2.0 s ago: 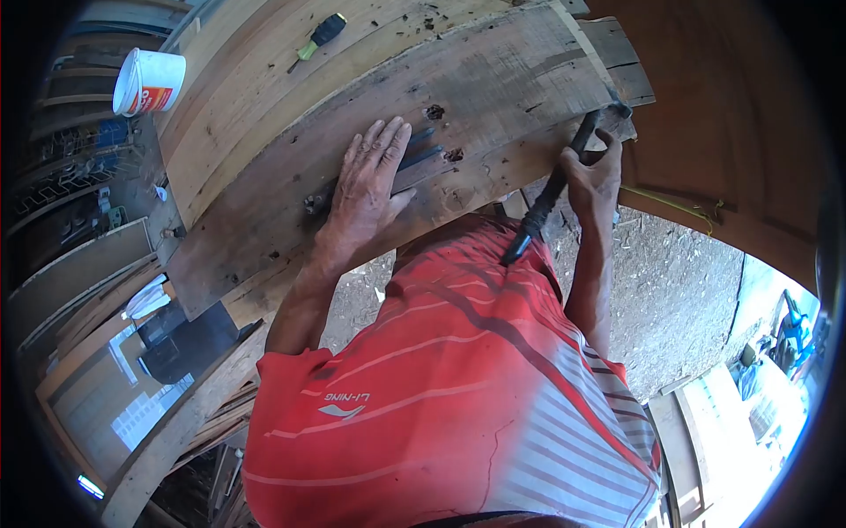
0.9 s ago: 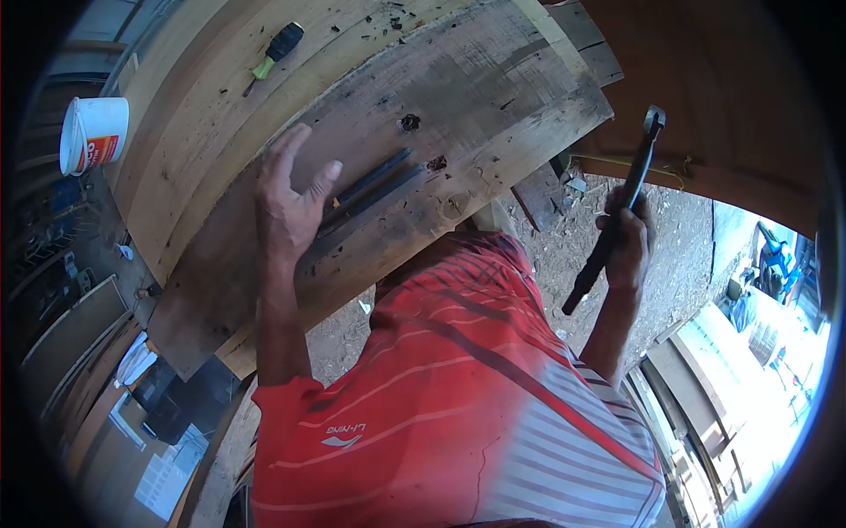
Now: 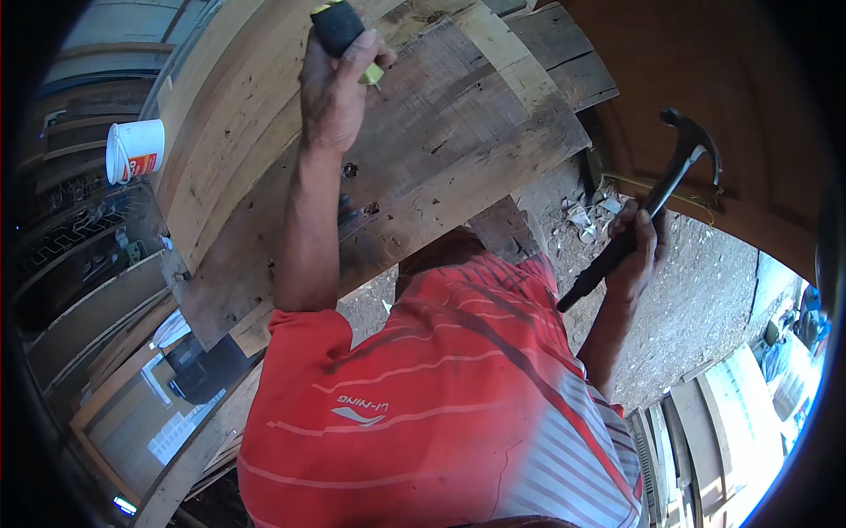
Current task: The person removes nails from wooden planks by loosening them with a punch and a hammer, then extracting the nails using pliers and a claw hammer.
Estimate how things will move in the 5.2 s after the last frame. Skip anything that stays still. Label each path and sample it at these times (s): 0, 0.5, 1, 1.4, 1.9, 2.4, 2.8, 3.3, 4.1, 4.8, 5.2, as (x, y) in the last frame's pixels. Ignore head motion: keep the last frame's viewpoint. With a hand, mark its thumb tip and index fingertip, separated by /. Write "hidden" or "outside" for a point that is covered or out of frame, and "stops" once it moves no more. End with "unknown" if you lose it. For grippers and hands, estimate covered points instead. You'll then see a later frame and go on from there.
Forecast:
claw hammer with black handle: (653, 205) (651, 205) (587, 153) (574, 146) (568, 152) (573, 155) (572, 156) (550, 154) (532, 140) (558, 166) (544, 193)
black and yellow-green screwdriver: (354, 49) (441, 45) (442, 49) (345, 127) (265, 95) (318, 233) (289, 119) (367, 185) (367, 172) (231, 94) (211, 71)
black long-handled pincer pliers: (344, 213) (344, 213) (344, 213) (344, 213) (344, 213) (342, 229) (302, 103) (298, 81) stops
weathered brown wooden plank: (354, 161) (354, 161) (354, 161) (354, 161) (354, 161) (354, 161) (354, 161) (332, 168) (327, 163) (268, 115) (266, 100)
left hand: (368, 40)/(359, 20) (464, 34)/(443, 12) (449, 24)/(446, 12) (379, 107)/(352, 93) (280, 93)/(256, 89) (331, 244)/(319, 217) (306, 133)/(299, 98) (392, 219)/(371, 138) (382, 210)/(370, 152) (252, 134)/(242, 89) (223, 96)/(230, 56)
right hand: (645, 210)/(640, 198) (636, 213)/(632, 198) (581, 157)/(576, 148) (560, 148)/(562, 144) (552, 152)/(555, 147) (555, 151)/(559, 154) (556, 153)/(561, 147) (556, 121)/(546, 118) (533, 107)/(540, 98) (559, 139)/(554, 123) (542, 173)/(538, 160)

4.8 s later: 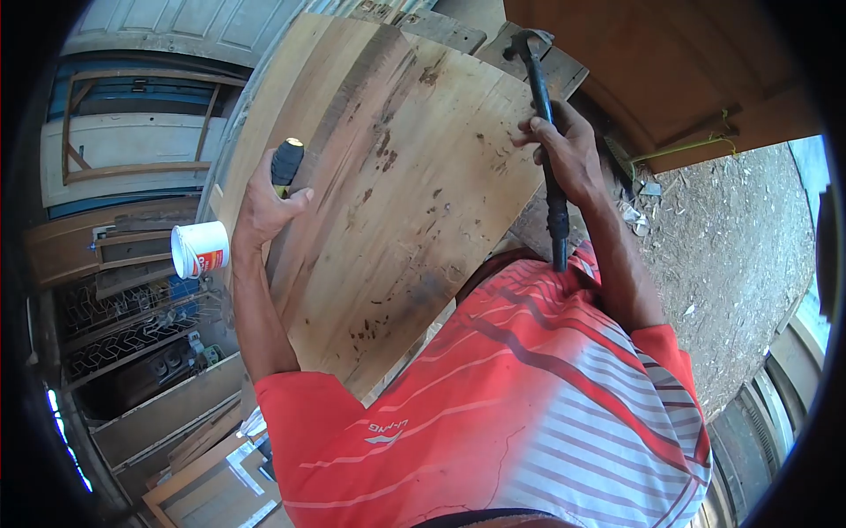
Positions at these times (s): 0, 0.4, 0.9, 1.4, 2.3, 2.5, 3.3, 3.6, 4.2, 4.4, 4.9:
claw hammer with black handle: (549, 143) (551, 172) (551, 176) (561, 179) (557, 196) (566, 200) (554, 140) (527, 145) (482, 160) (460, 141) (484, 159)
black and yellow-green screwdriver: (283, 172) (262, 157) (256, 151) (303, 178) (385, 200) (406, 145) (438, 120) (435, 122) (443, 128) (444, 121) (443, 132)
weathered brown wooden plank: (317, 191) (312, 180) (308, 181) (333, 185) (391, 240) stops
left hand: (307, 192)/(292, 162) (278, 169)/(275, 141) (270, 158)/(268, 137) (332, 199)/(312, 162) (409, 194)/(393, 176) (423, 136)/(410, 121) (463, 127)/(451, 115) (468, 133)/(446, 112) (468, 136)/(445, 110) (469, 135)/(447, 112) (470, 142)/(450, 125)
right hand: (536, 120)/(531, 112) (540, 155)/(536, 149) (540, 155)/(535, 149) (548, 158)/(544, 160) (549, 211)/(550, 173) (556, 210)/(561, 190) (545, 166)/(551, 129) (522, 170)/(522, 144) (499, 177)/(480, 136) (447, 173)/(465, 119) (476, 191)/(501, 170)

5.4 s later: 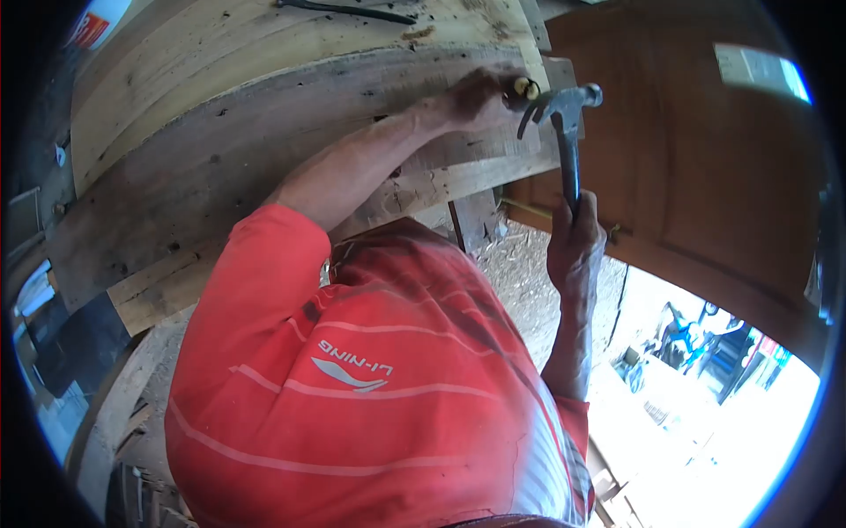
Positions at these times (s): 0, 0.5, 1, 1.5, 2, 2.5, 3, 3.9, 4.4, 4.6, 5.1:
claw hammer with black handle: (571, 185) (638, 214) (605, 193) (551, 213) (542, 212) (546, 196) (547, 177) (576, 158) (569, 153) stops
black and yellow-green screwdriver: (516, 95) (510, 94) (519, 98) (529, 102) (505, 112) (505, 106) (513, 110) (526, 113) (526, 113) (526, 113) (525, 121)
weathered brown wooden plank: (304, 139) (304, 139) (304, 139) (304, 139) (304, 139) (304, 139) (304, 139) (331, 124) (321, 121) (329, 119) (360, 123)
left hand: (523, 125)/(525, 106) (518, 117)/(528, 94) (514, 125)/(515, 104) (540, 129)/(547, 91) (503, 124)/(506, 98) (505, 112)/(494, 85) (523, 121)/(511, 97) (546, 76)/(516, 33) (494, 48)/(467, 32) (506, 53)/(481, 37) (510, 125)/(510, 110)
right hand: (559, 208)/(565, 211) (609, 211)/(611, 209) (559, 192)/(584, 191) (541, 210)/(534, 223) (540, 209)/(526, 224) (542, 205)/(537, 211) (538, 190)/(555, 193) (574, 149)/(564, 159) (567, 149)/(560, 160) (565, 150)/(560, 158) (559, 154)/(559, 161)

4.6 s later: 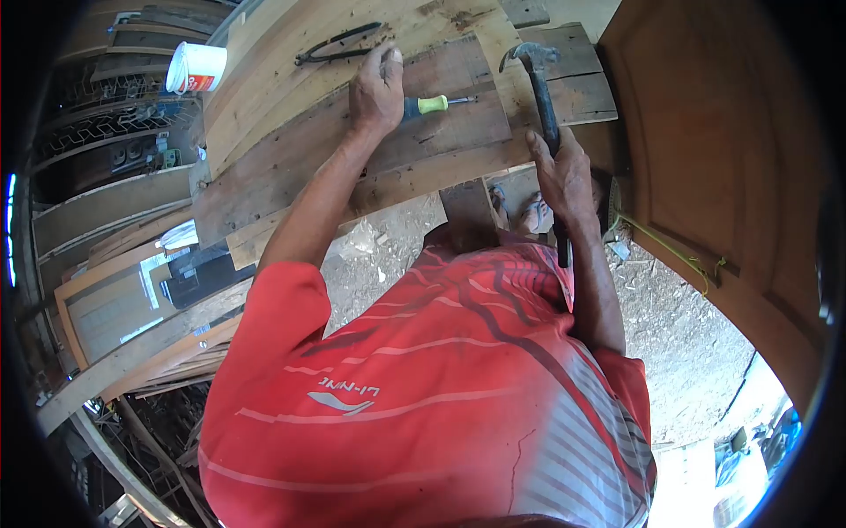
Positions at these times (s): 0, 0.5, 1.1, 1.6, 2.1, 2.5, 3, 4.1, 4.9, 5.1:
claw hammer with black handle: (551, 139) (551, 142) (551, 143) (552, 145) (550, 145) (543, 137) (505, 78) (543, 120) (562, 179) (570, 186)
black and yellow-green screwdriver: (422, 106) (425, 112) (418, 116) (418, 63) (417, 45) (432, 41) (430, 52) (467, 42) (476, 37) (481, 38)
left hand: (400, 55)/(392, 47) (438, 119)/(425, 105) (420, 132)/(412, 107) (436, 41)/(446, 38) (454, 25)/(447, 44) (459, 27)/(466, 38) (463, 38)/(476, 45) (491, 12)/(485, 8) (517, 26)/(516, 34) (526, 34)/(516, 46)
right hand: (529, 133)/(548, 146) (531, 139)/(547, 149) (530, 135)/(545, 150) (529, 132)/(545, 149) (527, 130)/(542, 150) (524, 127)/(540, 140) (495, 87)/(514, 91) (531, 97)/(534, 117) (548, 158)/(553, 180) (554, 163)/(558, 187)

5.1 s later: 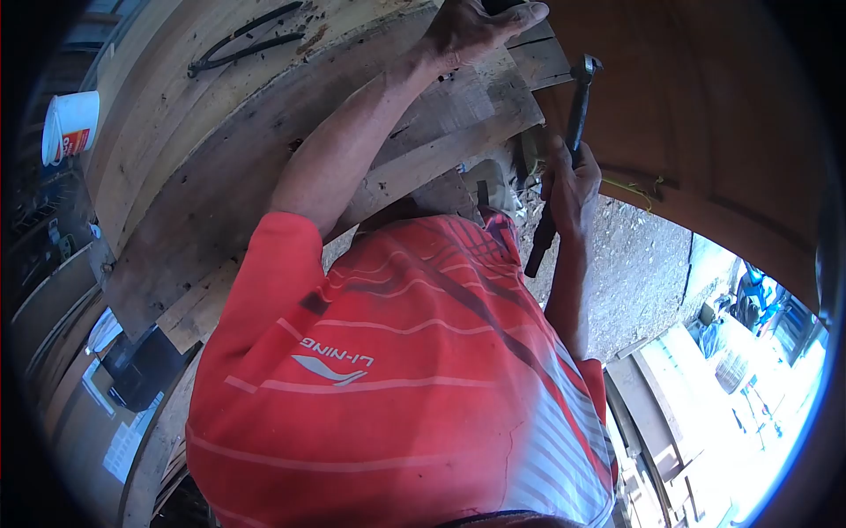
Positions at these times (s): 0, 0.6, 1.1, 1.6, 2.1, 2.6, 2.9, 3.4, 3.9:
claw hammer with black handle: (571, 156) (715, 190) (704, 204) (587, 165) (587, 200) (599, 182) (700, 209) (667, 158) (606, 165)
black and yellow-green screwdriver: (497, 9) (511, 37) (511, 41) (527, 32) (528, 36) (517, 36) (516, 42) (503, 34) (521, 63)
left hand: (544, 9)/(524, 20) (546, 60)/(529, 45) (541, 62)/(527, 45) (552, 62)/(524, 50) (567, 57)/(545, 50) (553, 61)/(523, 53) (547, 69)/(525, 61) (541, 54)/(521, 49) (543, 95)/(530, 77)
right hand: (557, 136)/(554, 157) (707, 158)/(689, 151) (730, 182)/(707, 175) (573, 155)/(570, 169) (576, 187)/(570, 197) (586, 174)/(581, 179) (700, 196)/(693, 164) (650, 147)/(643, 129) (583, 168)/(589, 177)

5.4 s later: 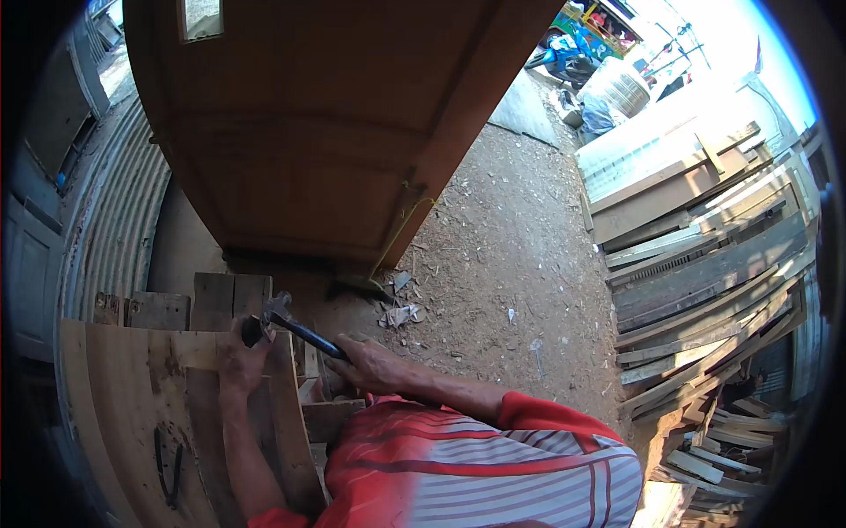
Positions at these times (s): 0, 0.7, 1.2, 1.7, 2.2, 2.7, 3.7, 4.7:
claw hammer with black handle: (328, 348) (315, 376) (314, 384) (305, 385) (306, 383) (306, 384) (313, 379) (307, 384)
black and yellow-green screwdriver: (251, 334) (190, 406) (219, 404) (221, 402) (222, 398) (218, 400) (211, 417) (217, 431)
left hand: (270, 335)/(253, 321) (200, 400)/(187, 397) (234, 397)/(211, 400) (233, 397)/(212, 399) (230, 394)/(213, 399) (226, 398)/(210, 401) (202, 407)/(200, 396) (226, 420)/(210, 419)
right hand: (330, 361)/(340, 353) (323, 394)/(327, 383) (325, 399)/(329, 387) (321, 401)/(319, 386) (322, 402)/(328, 390) (323, 397)/(325, 388) (322, 389)/(326, 381) (314, 400)/(319, 392)

